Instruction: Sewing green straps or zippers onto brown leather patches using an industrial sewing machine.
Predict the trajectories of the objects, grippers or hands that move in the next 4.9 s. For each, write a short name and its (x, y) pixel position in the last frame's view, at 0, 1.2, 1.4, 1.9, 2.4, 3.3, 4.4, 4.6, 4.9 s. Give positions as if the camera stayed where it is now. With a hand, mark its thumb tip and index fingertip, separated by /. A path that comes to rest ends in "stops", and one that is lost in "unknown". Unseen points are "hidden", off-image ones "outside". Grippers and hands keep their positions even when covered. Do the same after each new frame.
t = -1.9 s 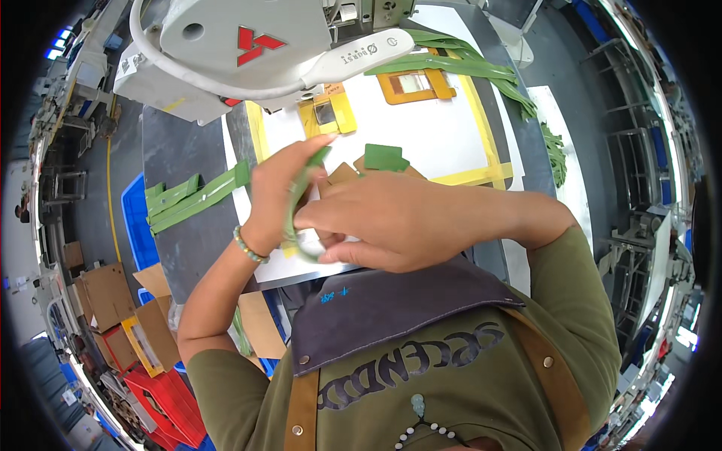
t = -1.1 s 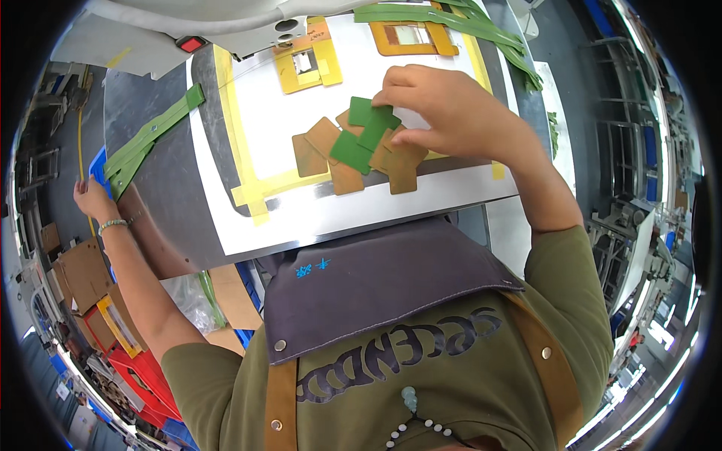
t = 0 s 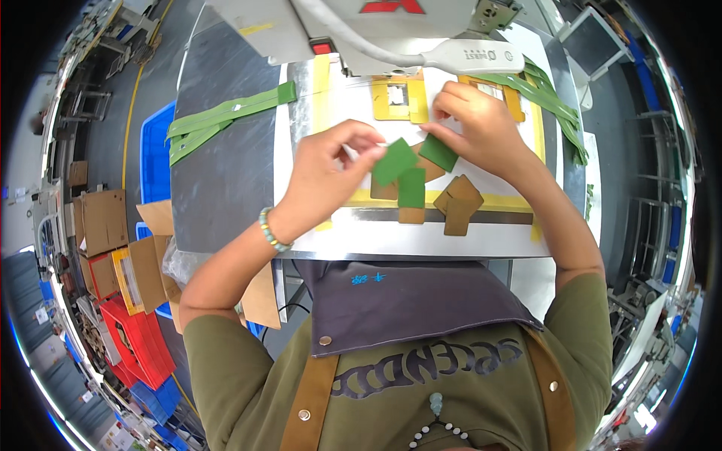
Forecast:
green zipper with end tab: (229, 112) (229, 112) (229, 112) (229, 112) (311, 188) (336, 193) (336, 194) (338, 194) (340, 210)
green and brown leather patch: (394, 162) (396, 93) (392, 94) (394, 93) (388, 89) stops
left hand: (379, 157)/(377, 148) (371, 117)/(384, 104) (370, 117)/(382, 107) (348, 128)/(362, 109) (339, 133)/(339, 126) (342, 128)/(342, 115) (340, 129)/(341, 121) (345, 130)/(344, 118) (351, 140)/(352, 136)
right hand: (428, 124)/(443, 119) (429, 105)/(419, 93) (420, 109)/(407, 96) (438, 120)/(421, 109) (370, 120)/(353, 113) (362, 139)/(351, 119) (364, 138)/(364, 132) (363, 140)/(366, 134) (365, 131)/(367, 127)

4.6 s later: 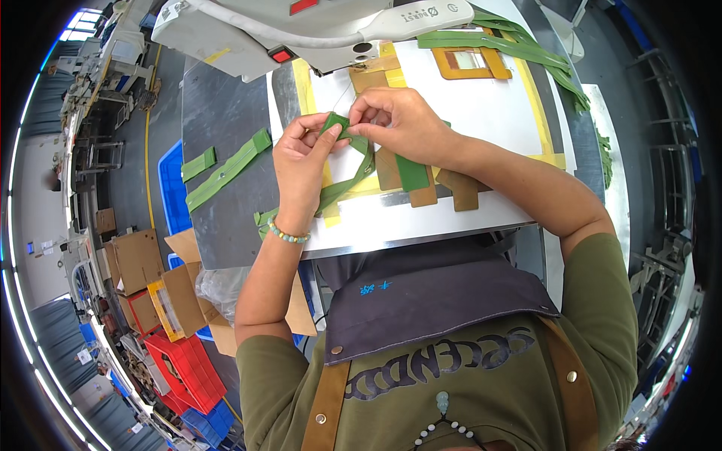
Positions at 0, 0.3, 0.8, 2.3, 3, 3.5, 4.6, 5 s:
green zipper with end tab: (340, 187) (346, 203) (343, 206) (319, 204) (350, 185) (373, 169) stops
green zipper with end tab: (228, 170) (228, 170) (228, 170) (174, 213) (298, 203) (343, 186) (344, 194) (345, 195)
left hand: (336, 127)/(333, 116) (345, 135)/(346, 131) (344, 133)/(350, 127) (269, 148)/(255, 118) (316, 138)/(312, 126) (342, 143)/(328, 113) (336, 139)/(316, 104) (327, 131)/(303, 103)
right hand: (354, 132)/(357, 126) (355, 123)/(356, 119) (357, 111)/(360, 109) (360, 140)/(345, 122) (360, 106)/(345, 90) (359, 117)/(345, 115) (355, 136)/(359, 130) (356, 137)/(360, 131)

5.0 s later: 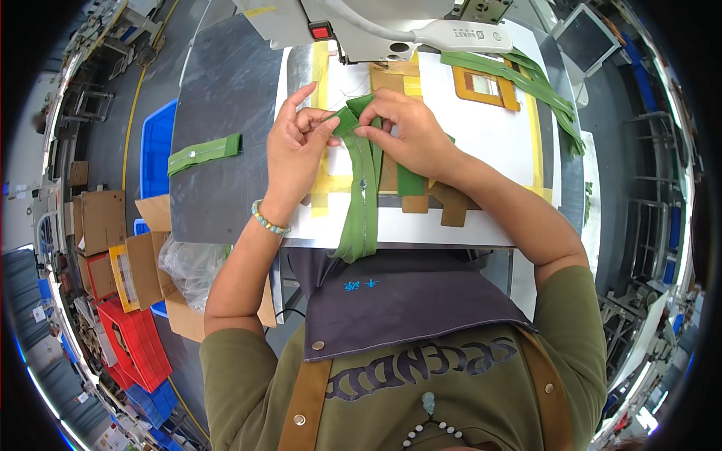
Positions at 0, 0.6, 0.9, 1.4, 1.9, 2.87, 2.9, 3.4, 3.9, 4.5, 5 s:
green zipper with end tab: (377, 169) (378, 172) (379, 170) (379, 170) (383, 169) (375, 162) (375, 161) (373, 164) (371, 166) (356, 181) (353, 176)
green zipper with end tab: (363, 185) (365, 188) (367, 186) (367, 187) (374, 190) (367, 185) (367, 185) (364, 186) (362, 192) (338, 192) (335, 194)
left hand: (335, 121)/(316, 88) (335, 125)/(325, 96) (303, 102)/(324, 95) (341, 118)/(341, 113) (356, 130)/(349, 138) (344, 126)/(340, 108) (343, 127)/(340, 109) (340, 125)/(338, 108) (352, 122)/(347, 106) (348, 121)/(354, 113) (333, 105)/(321, 68)
right hand: (363, 133)/(368, 128) (362, 137)/(367, 131) (362, 136)/(367, 130) (362, 136)/(366, 129) (368, 143)/(371, 135) (367, 116)/(361, 75) (367, 117)/(360, 76) (365, 119)/(361, 78) (366, 117)/(357, 84) (366, 110)/(355, 103) (372, 98)/(359, 80)

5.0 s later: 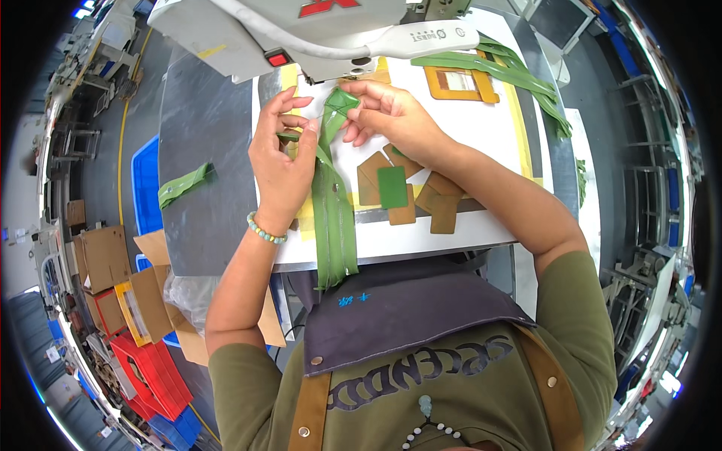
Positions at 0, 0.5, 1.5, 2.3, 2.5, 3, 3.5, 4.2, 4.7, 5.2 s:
green zipper with end tab: (341, 194) (327, 199) (337, 186) (339, 195) (338, 198) (338, 196) (338, 195) (340, 199) (338, 209) (347, 201)
green zipper with end tab: (325, 214) (294, 210) (305, 195) (397, 191) (396, 190) (397, 189) (396, 189) (395, 186) (395, 202) (385, 188)
green zipper with end tab: (183, 185) (183, 185) (183, 185) (183, 185) (183, 185) (183, 185) (183, 185) (183, 185) (185, 228) (289, 225)
left hand: (312, 125)/(294, 90) (272, 143)/(270, 74) (279, 150)/(270, 71) (298, 132)/(302, 120) (305, 138)/(305, 129) (306, 137)/(305, 125) (303, 134)/(304, 116) (225, 147)/(213, 127) (169, 224)/(166, 235) (252, 154)/(251, 135)
right hand: (350, 113)/(336, 95) (356, 130)/(332, 107) (372, 127)/(354, 108) (325, 124)/(311, 123) (326, 126)/(313, 124) (328, 125)/(311, 110) (327, 122)/(309, 103) (328, 129)/(310, 115) (322, 158)/(302, 150) (332, 113)/(319, 114)

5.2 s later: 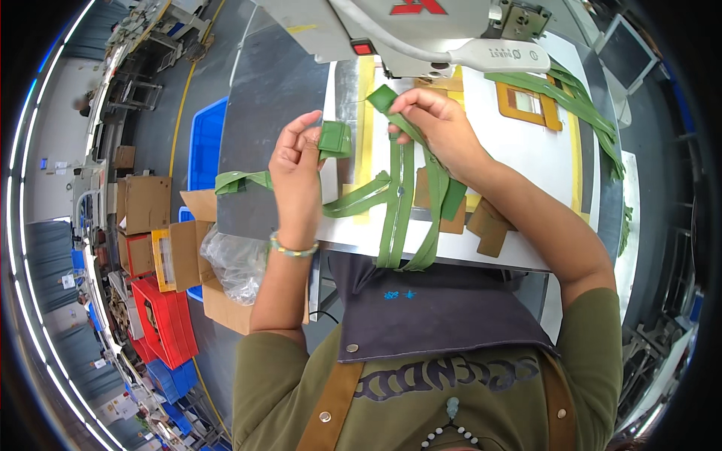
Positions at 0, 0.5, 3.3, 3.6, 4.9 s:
green zipper with end tab: (438, 189) (429, 201) hidden hidden hidden
green zipper with end tab: (341, 205) (355, 209) (284, 103) stops
yellow hinged sewing template: (441, 86) (441, 86) (441, 86) (441, 86) (434, 112)
left hand: (316, 132)/(318, 114) (326, 131)/(329, 112) (154, 112)/(155, 94) (159, 103)/(161, 79) (414, 130)/(424, 103)
right hand: (399, 108)/(386, 106) (370, 143)/(360, 116) unknown

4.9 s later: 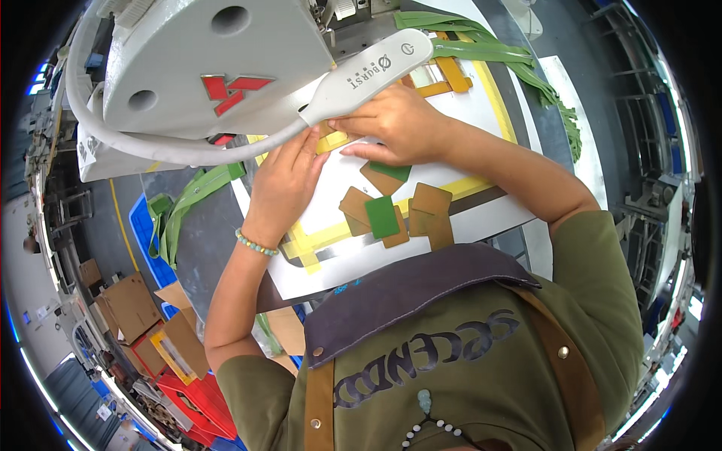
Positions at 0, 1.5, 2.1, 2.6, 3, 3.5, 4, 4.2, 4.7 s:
green zipper strip: hidden (399, 77) (385, 92) (396, 93) (392, 96) (380, 98) (381, 96) (380, 98) (429, 82)
yellow hinged sewing template: (331, 135) (332, 124) (332, 124) (332, 124) (332, 124) (336, 122) (337, 122) (336, 123) (333, 127)
left hand: (322, 157)/(318, 126) (318, 160)/(316, 152) (330, 154)/(328, 128) (332, 152)/(326, 126) (337, 152)/(325, 131) (335, 154)/(331, 129) (333, 151)/(329, 127) (333, 151)/(330, 127) (311, 159)/(306, 130)
right hand: (348, 151)/(339, 124) (407, 56)/(404, 58) (377, 87)/(377, 85) (393, 61)/(384, 44) (377, 26)/(341, 32) (397, 102)/(380, 101) (399, 101)/(383, 100) (389, 108)/(370, 102) (360, 144)/(337, 129)

